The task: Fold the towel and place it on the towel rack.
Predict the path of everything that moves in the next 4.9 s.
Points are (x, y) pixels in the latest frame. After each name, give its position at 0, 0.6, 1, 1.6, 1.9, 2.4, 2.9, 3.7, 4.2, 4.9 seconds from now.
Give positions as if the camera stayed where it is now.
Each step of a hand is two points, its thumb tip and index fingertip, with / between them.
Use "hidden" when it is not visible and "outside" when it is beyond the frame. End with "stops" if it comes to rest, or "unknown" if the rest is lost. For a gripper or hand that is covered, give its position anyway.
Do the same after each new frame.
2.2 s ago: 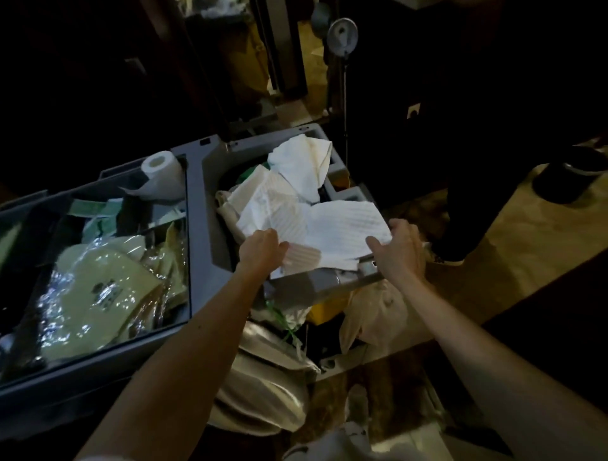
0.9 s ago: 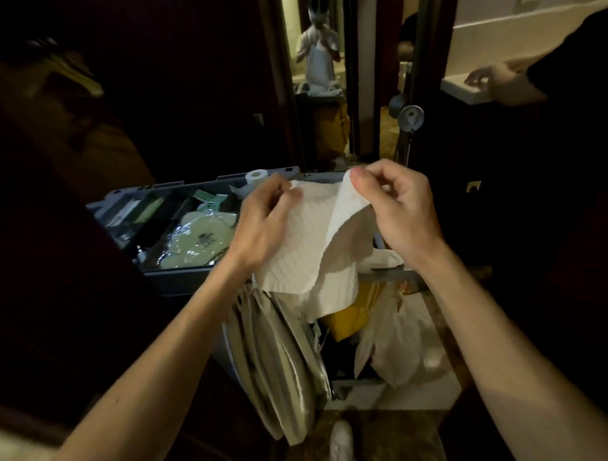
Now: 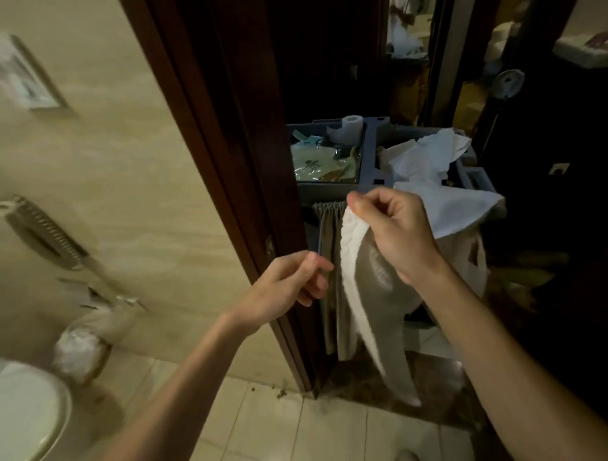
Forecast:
white quilted towel: (389, 276) (290, 446) outside outside outside outside outside outside outside outside
left hand: (319, 252)/(332, 271) (270, 342)/(266, 328) (225, 395)/(239, 392) (211, 432)/(225, 440) (251, 434)/(258, 454) (233, 439)/outside outside outside outside outside
right hand: (348, 196)/(351, 219) (260, 269)/(263, 298) (226, 333)/(230, 353) (243, 413)/(261, 390) (238, 458)/(259, 416) outside (282, 386)/(302, 414) (349, 415)/(373, 434) (348, 434)/(353, 438) outside

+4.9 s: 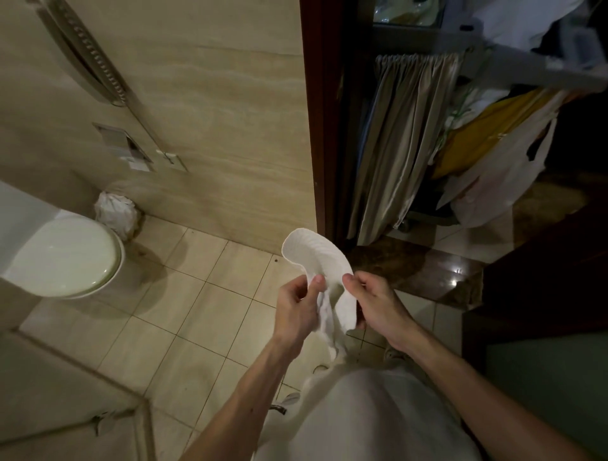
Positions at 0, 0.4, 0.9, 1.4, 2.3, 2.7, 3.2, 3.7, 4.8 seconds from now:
white quilted towel: (325, 285) (323, 286) (330, 290) (328, 284) (313, 308) (320, 301) (343, 290) (361, 286) (360, 280)
left hand: (320, 275)/(329, 291) (331, 271)/(325, 299) (335, 288)/(345, 295) (330, 293)/(337, 291) (290, 260)/(296, 258) (261, 266)/(262, 269) (282, 250)/(279, 260) (306, 222)/(307, 233) (267, 238)/(314, 254)
right hand: (343, 276)/(341, 294) (338, 275)/(339, 297) (351, 277)/(337, 285) (346, 280)/(339, 297) (339, 307)/(340, 278) (360, 271)/(363, 267) (391, 245)/(389, 249) (417, 238)/(407, 242) (407, 225)/(375, 242)

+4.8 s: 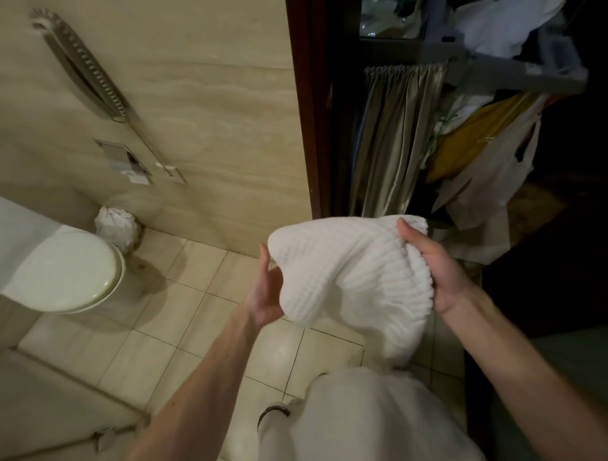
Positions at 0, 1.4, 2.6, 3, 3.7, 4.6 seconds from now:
white quilted towel: (353, 278) (323, 282) (304, 198) (305, 223) (317, 220) (335, 269)
left hand: (264, 242)/(310, 256) (280, 274)/(291, 257) (246, 172)/(241, 151) (254, 193)/(250, 171) (280, 201)/(266, 188) (284, 204)/(286, 213)
right hand: (393, 221)/(365, 239) (383, 258)/(378, 243) (342, 181)/(353, 135) (338, 182)/(348, 153) (364, 195)/(375, 185) (374, 259)/(364, 255)

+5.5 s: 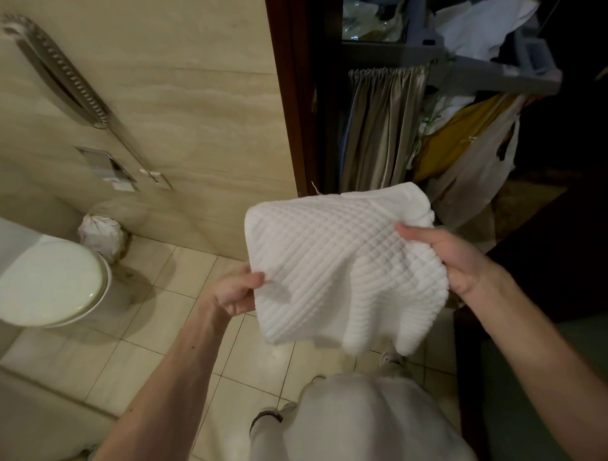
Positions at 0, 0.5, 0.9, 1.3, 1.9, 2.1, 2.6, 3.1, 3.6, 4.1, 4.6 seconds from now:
white quilted towel: (344, 268) (327, 303) (345, 305) (354, 309) (344, 174) (342, 233) (326, 244) (281, 290) (221, 299) (118, 255) outside
left hand: (273, 285)/(302, 264) (255, 254)/(285, 262) (294, 280)/(310, 284) (294, 283)/(305, 285) (270, 199)/(281, 187) (244, 214)/(251, 196) (250, 217)/(250, 212) (209, 260)/(223, 268) (151, 297)/(179, 299) (35, 254)/(88, 273) outside
right hand: (397, 225)/(375, 226) (384, 291)/(365, 278) (397, 264)/(381, 263) (393, 281)/(385, 269) (424, 196)/(406, 168) (404, 193)/(387, 179) (405, 194)/(382, 214) (319, 281)/(317, 261) (251, 272)/(250, 259) (148, 232)/(146, 228) outside

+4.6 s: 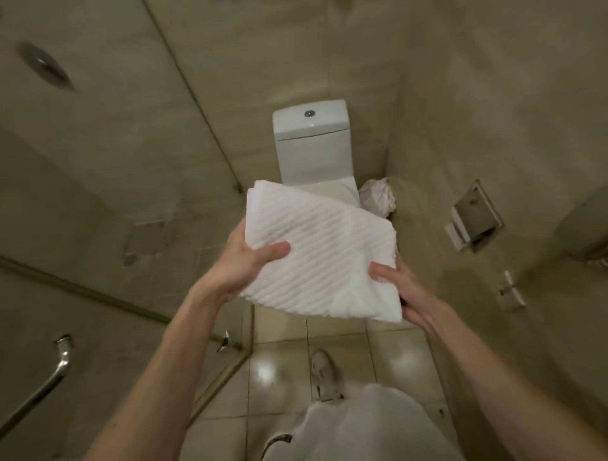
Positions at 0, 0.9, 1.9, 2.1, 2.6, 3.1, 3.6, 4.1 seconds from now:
white quilted towel: (323, 255) outside outside outside outside outside hidden hidden
left hand: (291, 248)/(281, 221) outside outside outside outside outside outside (334, 159)/(327, 159)
right hand: (366, 267)/(362, 250) outside outside outside outside outside outside (341, 184)/(342, 185)

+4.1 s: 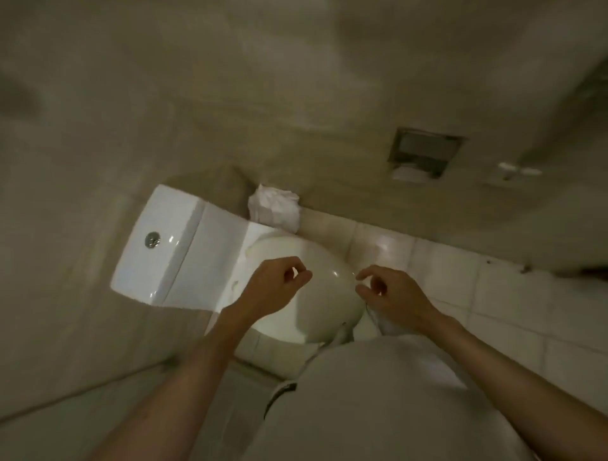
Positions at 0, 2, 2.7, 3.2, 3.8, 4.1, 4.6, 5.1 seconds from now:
left hand: (309, 274)/(303, 283) outside outside outside outside outside outside outside
right hand: (357, 287)/(356, 284) outside outside outside outside outside outside outside

